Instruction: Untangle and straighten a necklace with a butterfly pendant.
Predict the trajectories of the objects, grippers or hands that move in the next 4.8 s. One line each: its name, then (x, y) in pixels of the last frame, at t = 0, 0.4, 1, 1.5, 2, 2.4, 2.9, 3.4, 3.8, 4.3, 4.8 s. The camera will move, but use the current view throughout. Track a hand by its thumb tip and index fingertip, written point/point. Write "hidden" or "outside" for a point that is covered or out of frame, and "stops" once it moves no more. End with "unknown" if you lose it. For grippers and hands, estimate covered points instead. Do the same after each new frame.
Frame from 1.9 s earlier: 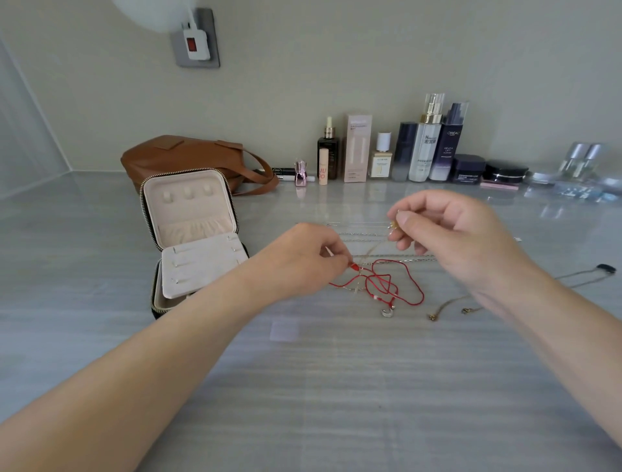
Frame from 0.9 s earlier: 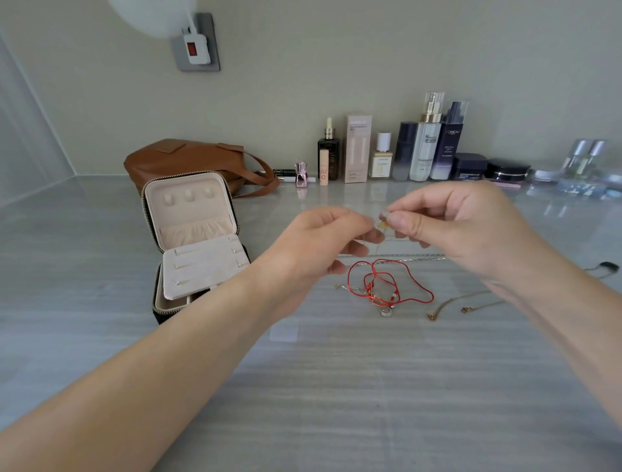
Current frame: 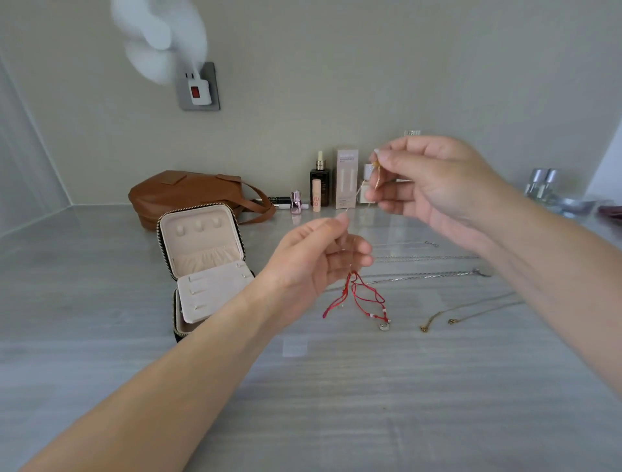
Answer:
gold necklace with butterfly pendant: (376, 167) (390, 153) (405, 165) (399, 212) (370, 169) (393, 186) (390, 215) (361, 251) (361, 266) (363, 287) (377, 242)
red rope bracelet: (360, 297) (355, 290) (362, 291) (380, 273) (370, 301) (363, 313) (346, 289) (345, 301) (343, 298) (323, 320) (332, 315)
left hand: (350, 218)/(343, 242) (366, 251)/(358, 238) (361, 265)/(371, 261) (330, 286)/(345, 287) (384, 268)/(390, 266) (393, 268)/(387, 265) (345, 218)/(356, 226) (350, 221)/(360, 230) (348, 225)/(360, 237) (373, 259)/(363, 276) (356, 270)/(354, 280)
right hand: (370, 154)/(370, 159) (385, 140)/(384, 143) (403, 152)/(411, 161) (416, 150)/(423, 159) (370, 163)/(373, 175) (394, 181)/(391, 190) (395, 211)/(387, 211) (365, 259)/(365, 228) (357, 268)/(363, 270) (357, 280)/(360, 276) (381, 235)/(376, 228)

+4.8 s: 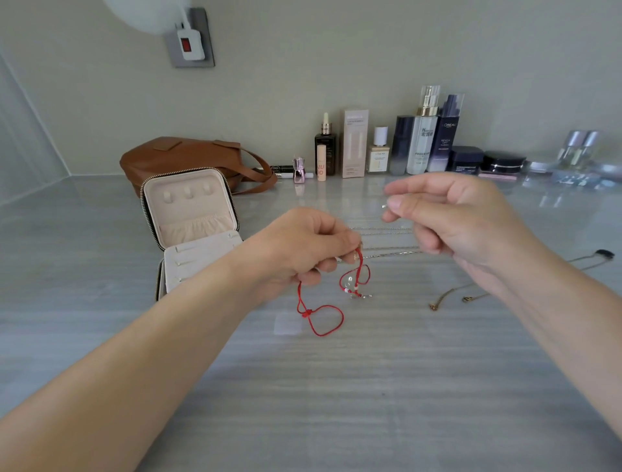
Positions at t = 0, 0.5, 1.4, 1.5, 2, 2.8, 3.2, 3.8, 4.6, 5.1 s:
gold necklace with butterfly pendant: (383, 208) (407, 181) (421, 189) (422, 189) (429, 171) (443, 174) (430, 196) (387, 275) (366, 228) (349, 208)
red rope bracelet: (330, 290) (330, 299) (329, 299) (328, 297) (328, 298) (330, 297) (325, 293) (309, 273) (300, 214) (294, 153)
left hand: (358, 241)/(356, 252) (365, 267)/(354, 274) (365, 273)/(368, 274) (371, 275)/(362, 270) (363, 281)/(361, 272) (372, 264)/(375, 267) (360, 263)/(356, 266) (352, 214)/(349, 237) (343, 162)/(346, 184) (349, 118)/(324, 140)
right hand: (388, 200)/(383, 191) (406, 174)/(401, 172) (445, 139)/(441, 136) (448, 137)/(443, 136) (422, 161)/(419, 154) (447, 151)/(426, 134) (424, 178)/(416, 169) (377, 251)/(384, 260) (381, 171)/(360, 182) (333, 131)/(334, 130)

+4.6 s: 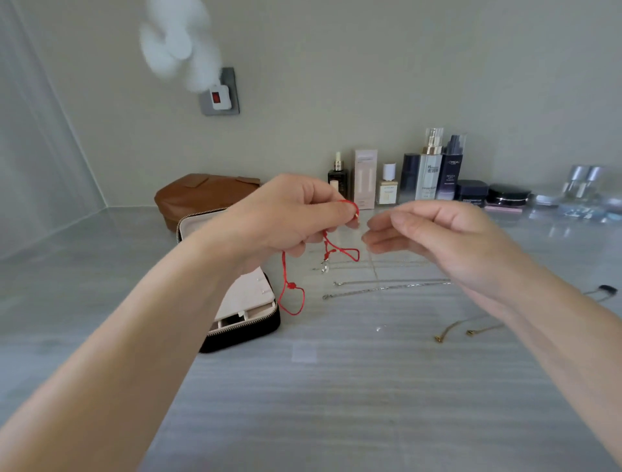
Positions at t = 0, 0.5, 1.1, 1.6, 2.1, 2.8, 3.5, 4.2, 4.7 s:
gold necklace with butterfly pendant: (373, 268) (358, 256) (342, 289) (339, 345) (429, 352) (343, 363) stops
red rope bracelet: (316, 255) (312, 210) (321, 220) (340, 227) (371, 238) (370, 287) (370, 313) (369, 319) (377, 309)
left hand: (353, 211)/(355, 230) (357, 182)/(336, 201) (371, 188)/(346, 202) (375, 192)/(350, 207) (375, 199)/(373, 206) (365, 258)/(374, 265) (376, 283)/(375, 284) (378, 294)/(372, 299) (365, 275)/(363, 283)
right hand: (386, 219)/(368, 228) (344, 194)/(345, 195) (357, 210)/(363, 215) (358, 206)/(356, 216) (367, 214)/(378, 220) (377, 262)/(377, 267) (375, 293)/(368, 287) (372, 281)/(375, 290) (379, 274)/(382, 286)

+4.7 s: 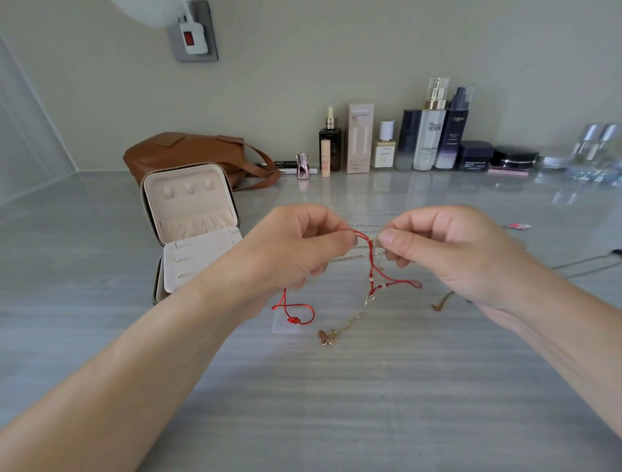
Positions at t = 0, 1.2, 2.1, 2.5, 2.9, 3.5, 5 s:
gold necklace with butterfly pendant: (328, 337) (330, 336) (390, 321) (419, 312) (425, 302) (411, 319) (407, 319)
red rope bracelet: (369, 274) (328, 290) (294, 265) (286, 248) (284, 257) (317, 280) (322, 281)
left hand: (357, 237)/(354, 245) (347, 243)/(349, 242) (318, 215)/(306, 221) (296, 200)/(282, 205) (292, 210)/(281, 214) (351, 235)/(346, 246) (360, 259)/(357, 261)
right hand: (373, 235)/(376, 248) (374, 253)/(378, 267) (400, 210)/(416, 249) (423, 218)/(450, 256) (477, 222)/(432, 253) (342, 255)/(341, 256) (360, 250)/(355, 260)

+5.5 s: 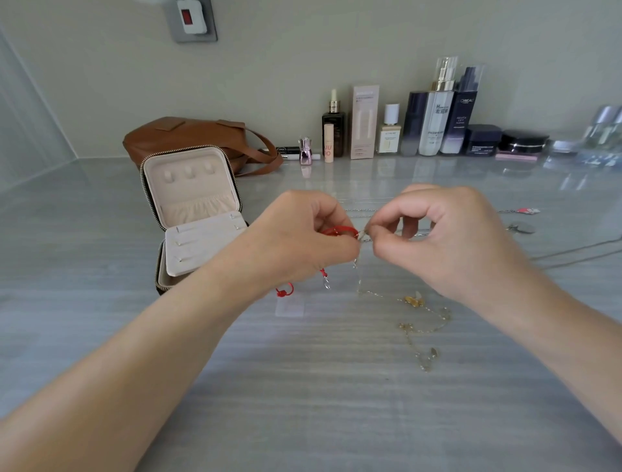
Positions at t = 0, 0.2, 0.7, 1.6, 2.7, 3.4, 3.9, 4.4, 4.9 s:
gold necklace with butterfly pendant: (414, 302) (413, 300) (412, 301) (413, 300) (414, 301) (414, 301) (407, 268) (382, 232) (379, 201)
red rope bracelet: (323, 263) (321, 256) (322, 256) (316, 262) (323, 250) (308, 255) (328, 283) (313, 305) (313, 305)
left hand: (357, 242)/(359, 243) (355, 234)/(350, 234) (356, 231)/(351, 229) (357, 242)/(357, 236) (354, 228)/(350, 238) (346, 225)/(345, 231) (348, 311)/(349, 295) (385, 223)/(380, 241) (379, 208)/(383, 222)
right hand: (365, 234)/(361, 241) (359, 235)/(362, 240) (372, 229)/(363, 222) (375, 235)/(368, 238) (396, 231)/(389, 235) (396, 269)/(400, 271) (402, 270)/(403, 264) (383, 240)/(383, 223) (373, 172)/(383, 201)

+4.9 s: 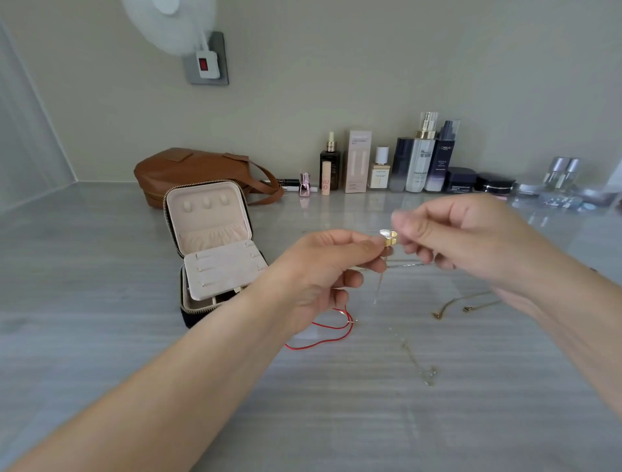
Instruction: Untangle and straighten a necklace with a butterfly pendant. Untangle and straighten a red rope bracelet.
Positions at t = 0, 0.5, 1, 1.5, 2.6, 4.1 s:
gold necklace with butterfly pendant: (389, 238) (388, 244) (415, 237) (443, 224) (505, 159) (390, 302)
red rope bracelet: (326, 329) (326, 329) (326, 329) (326, 329) (326, 329) (322, 314)
left hand: (386, 243)/(390, 256) (394, 237)/(369, 213) (398, 237)/(400, 253) (474, 240)/(453, 227) (409, 167)/(397, 198) (335, 256)/(337, 259)
right hand: (386, 216)/(391, 238) (377, 227)/(385, 232) (400, 222)/(408, 227) (429, 215)/(437, 220) (560, 113)/(575, 108) (437, 261)/(442, 263)

